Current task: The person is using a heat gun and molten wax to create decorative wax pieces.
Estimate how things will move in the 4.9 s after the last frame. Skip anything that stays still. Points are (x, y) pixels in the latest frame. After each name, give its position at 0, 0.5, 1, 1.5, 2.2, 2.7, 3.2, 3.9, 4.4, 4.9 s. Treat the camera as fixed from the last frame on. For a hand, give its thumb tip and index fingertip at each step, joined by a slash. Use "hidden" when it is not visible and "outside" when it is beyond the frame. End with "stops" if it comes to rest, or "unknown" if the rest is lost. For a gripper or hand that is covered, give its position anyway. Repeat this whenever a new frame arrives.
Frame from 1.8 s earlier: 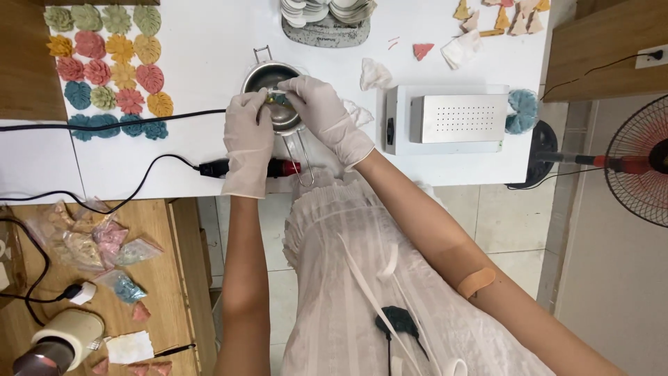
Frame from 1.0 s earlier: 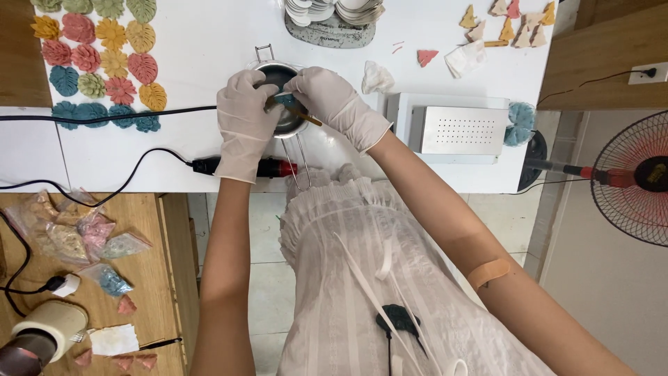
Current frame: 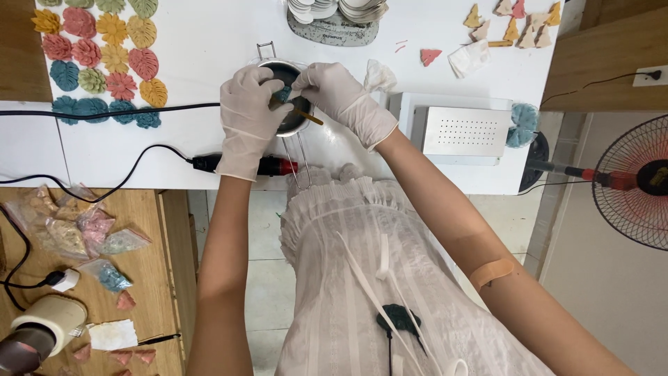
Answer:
small translucent white scrap: (293, 94) (291, 89) (287, 94) (288, 87) (385, 87) (453, 88) hidden hidden (419, 145) hidden
left hand: (290, 108)/(280, 89) (280, 105)/(273, 99) (287, 110)/(278, 80) (289, 114)/(282, 88) (295, 115)/(293, 87) (317, 116)/(318, 103) (329, 114)/(331, 103) (341, 114)/(335, 112) (356, 138)/(351, 121) (390, 151)/(392, 151)
right hand: (300, 94)/(297, 85) (300, 90)/(295, 84) (290, 91)/(292, 84) (291, 90)/(290, 81) (307, 111)/(309, 104) (462, 95)/(456, 88) (476, 119)/(480, 115) (451, 142)/(454, 142) (425, 152)/(423, 147) (444, 163)/(444, 159)

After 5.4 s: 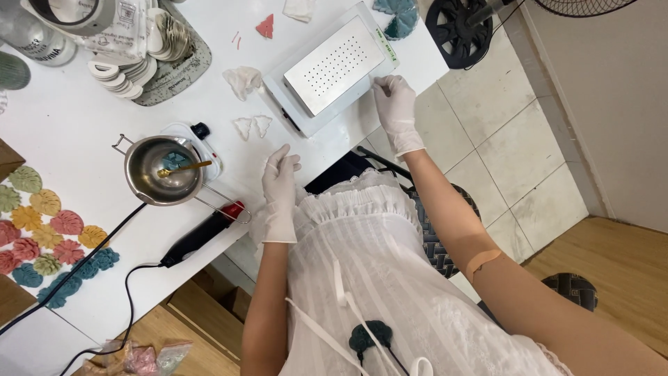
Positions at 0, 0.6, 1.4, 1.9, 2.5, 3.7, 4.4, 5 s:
steel melting pot with wire handle: (164, 170) (164, 170) (164, 170) (164, 170) (164, 170) (164, 170) (164, 170) (175, 154)
small translucent white scrap: hidden hidden hidden hidden (194, 178) (148, 171) (182, 123) (178, 133)
left hand: (289, 159)/(288, 146) (333, 156)/(298, 128) (308, 135)/(321, 120) (332, 147)/(304, 124) (201, 192)/(178, 169) (164, 178)/(149, 171) (160, 171)/(153, 171) (200, 205)/(223, 185)
right hand: (375, 85)/(378, 83) (338, 119)/(341, 116) (317, 136)/(320, 131) (314, 137)/(316, 133) (207, 181)/(206, 174) (158, 171)/(151, 170) (191, 118)/(184, 112) (188, 130)/(180, 126)

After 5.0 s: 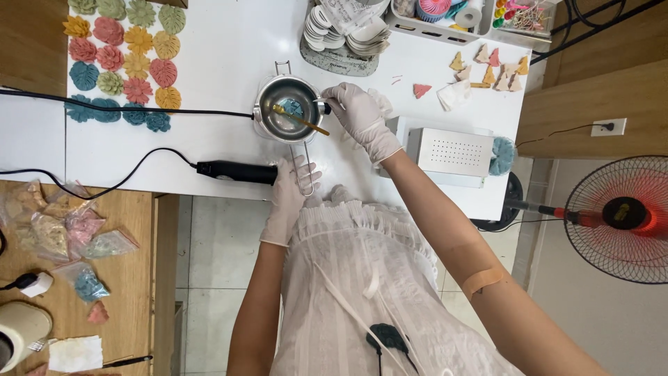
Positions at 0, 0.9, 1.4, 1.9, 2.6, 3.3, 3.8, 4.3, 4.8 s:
small translucent white scrap: (319, 99) (320, 106) (318, 97) (315, 104) (320, 106) (317, 117) (324, 115) (337, 108) hidden
left hand: (280, 158)/(302, 157) (290, 157)/(311, 158) (294, 160)/(311, 159) (291, 156)/(311, 162) (291, 156)/(310, 162) (292, 157)/(312, 163) stops
right hand: (328, 103)/(325, 96) (328, 112)/(330, 109) (325, 99)/(327, 96) (324, 106)/(328, 103) (331, 109)/(331, 105) (324, 114)/(327, 113) (328, 119)/(329, 112) (345, 112)/(342, 104) (333, 120)/(330, 112)

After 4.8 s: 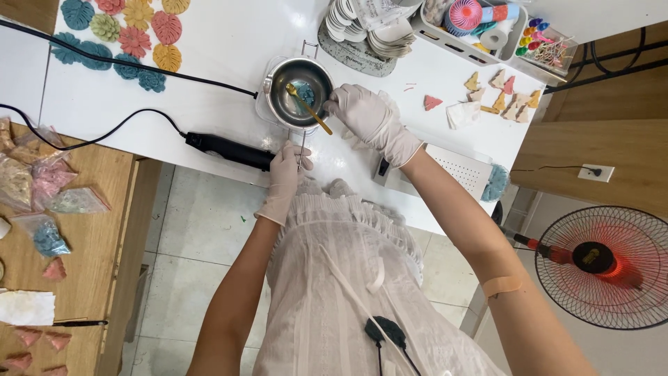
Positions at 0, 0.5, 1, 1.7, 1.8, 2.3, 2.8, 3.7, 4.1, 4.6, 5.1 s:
small translucent white scrap: hidden hidden hidden (326, 97) (327, 82) (334, 93) (335, 100) (330, 104) (329, 100) (329, 94) (328, 88)
right hand: (334, 109)/(332, 101) (329, 99)/(329, 92) (331, 99)/(331, 95) (330, 95)/(334, 90) (332, 88)/(333, 82) (342, 96)/(345, 90) (344, 103)/(345, 97) (338, 106)/(339, 103) (331, 106)/(334, 101) (355, 109)/(360, 103) (335, 88)/(340, 87)

